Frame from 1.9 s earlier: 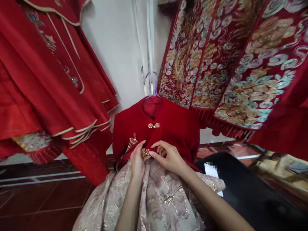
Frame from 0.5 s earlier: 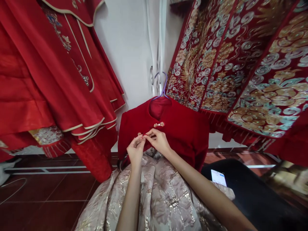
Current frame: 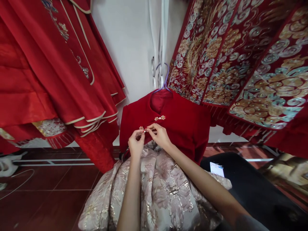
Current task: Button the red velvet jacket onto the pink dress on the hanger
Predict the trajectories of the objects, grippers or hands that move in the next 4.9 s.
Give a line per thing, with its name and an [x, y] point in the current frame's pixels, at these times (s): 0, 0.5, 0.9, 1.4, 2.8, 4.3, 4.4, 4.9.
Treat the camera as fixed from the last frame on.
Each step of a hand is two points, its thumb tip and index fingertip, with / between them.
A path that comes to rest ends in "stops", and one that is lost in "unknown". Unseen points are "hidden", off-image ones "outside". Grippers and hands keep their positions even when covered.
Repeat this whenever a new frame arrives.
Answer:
red velvet jacket: [163, 122] [163, 123] [163, 123] [162, 126] stops
left hand: [144, 133]/[144, 131] [140, 148]/[135, 147] [155, 154]/[151, 151] [153, 156]/[151, 152] [151, 155]/[150, 151] [144, 133]/[144, 131] [143, 134]/[142, 132] [142, 130]/[144, 128]
right hand: [148, 129]/[147, 129] [167, 151]/[166, 147] [174, 149]/[173, 142] [155, 158]/[154, 154] [157, 151]/[157, 142] [157, 152]/[155, 151] stops

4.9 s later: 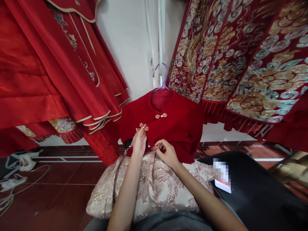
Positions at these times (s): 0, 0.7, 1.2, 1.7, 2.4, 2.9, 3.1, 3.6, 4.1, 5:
red velvet jacket: [161, 124] [162, 125] [162, 124] [163, 126] [166, 103] [164, 105] [162, 104] [165, 112] [127, 137] [127, 137]
pink floral brocade dress: [152, 178] [152, 178] [152, 178] [152, 178] [152, 178] [152, 178] [152, 178] [159, 162] [158, 162] [164, 161]
left hand: [143, 127]/[145, 125] [154, 121]/[155, 122] [163, 117]/[163, 116] [161, 114]/[161, 114] [145, 109]/[133, 103] [146, 110]/[134, 106] [146, 108]/[135, 106] [135, 101]/[128, 109] [130, 105]/[128, 108] [141, 110]/[143, 112]
right hand: [157, 148]/[156, 147] [158, 148]/[156, 147] [161, 144]/[160, 143] [169, 117]/[165, 109] [188, 114]/[202, 105] [185, 122]/[194, 110] [189, 117]/[201, 109] [201, 91]/[198, 109] [195, 103]/[195, 102] [208, 124]/[208, 118]

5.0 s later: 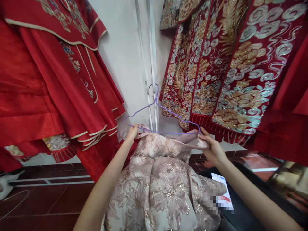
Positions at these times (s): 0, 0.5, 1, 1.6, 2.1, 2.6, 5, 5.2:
red velvet jacket: [124, 153] [124, 153] [124, 153] [124, 153] [124, 153] [124, 153] [121, 151] [191, 146]
pink floral brocade dress: [160, 176] [160, 178] [158, 178] [156, 177] [156, 175] [158, 176] [154, 178] [154, 178]
left hand: [137, 124]/[140, 126] [140, 126]/[141, 129] [140, 125]/[141, 125] [126, 118]/[129, 115] [133, 117]/[129, 117] [142, 134]/[142, 137] [130, 133]/[130, 133] [129, 133]/[127, 132]
right hand: [200, 136]/[200, 131] [190, 115]/[188, 109] [181, 118]/[185, 115] [182, 115]/[183, 116] [182, 116]/[180, 118] [181, 136]/[179, 137] [185, 136]/[183, 135] [194, 132]/[192, 133]

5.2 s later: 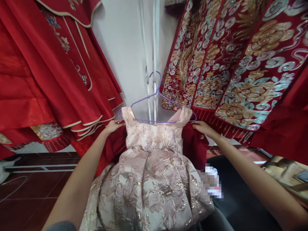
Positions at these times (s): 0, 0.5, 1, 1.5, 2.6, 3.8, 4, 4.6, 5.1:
red velvet jacket: [193, 141] [157, 115] [158, 115] [156, 123] [156, 126] [155, 123] [156, 123] [157, 123] [157, 125]
left hand: [125, 125]/[124, 124] [121, 101]/[118, 99] [132, 116]/[130, 113] [147, 128]/[148, 124] [150, 125]/[153, 123] [154, 127]/[153, 128] [154, 128]/[154, 128] [155, 125]/[151, 121] [144, 136]/[137, 132]

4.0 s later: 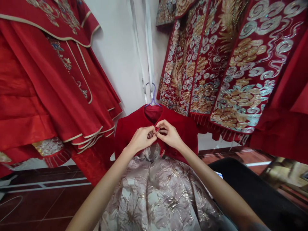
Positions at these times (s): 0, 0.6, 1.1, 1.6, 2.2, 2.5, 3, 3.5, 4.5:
left hand: [155, 136]/[155, 136] [155, 133]/[151, 129] [145, 144]/[138, 141] [146, 143]/[137, 141] [142, 143]/[140, 139] [141, 142]/[139, 139] [140, 144]/[138, 140] [139, 143]/[138, 139] [136, 164]/[133, 159]
right hand: [157, 133]/[157, 127] [157, 137]/[159, 126] [167, 149]/[167, 139] [155, 160]/[150, 154] [144, 141]/[142, 137] [147, 140]/[145, 136] [144, 140]/[145, 139] [142, 140]/[141, 138] [158, 158]/[157, 152]

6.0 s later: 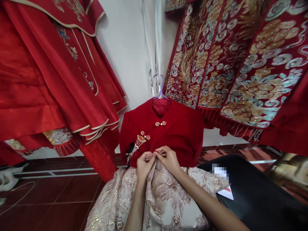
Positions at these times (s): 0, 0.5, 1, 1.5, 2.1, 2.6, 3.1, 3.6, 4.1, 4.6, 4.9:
red velvet jacket: [161, 131] [161, 131] [162, 130] [161, 131] [161, 131] [162, 131] [162, 132] [162, 132] [162, 133] [160, 124] [162, 115]
left hand: [155, 156]/[153, 154] [154, 156]/[153, 155] [153, 156]/[152, 155] [155, 155]/[151, 153] [156, 155]/[153, 156] [144, 137]/[145, 137] [153, 131]/[155, 131] [163, 126]/[162, 125] [160, 122]/[160, 123] [145, 121]/[146, 118] [142, 118]/[142, 106]
right hand: [156, 152]/[155, 151] [156, 152]/[155, 151] [163, 151]/[161, 149] [161, 152]/[157, 151] [159, 151]/[157, 152] [158, 150]/[160, 156] [159, 151]/[160, 156] [165, 146]/[164, 148] [170, 131]/[170, 126] [155, 129]/[167, 119] [177, 129]/[189, 119]

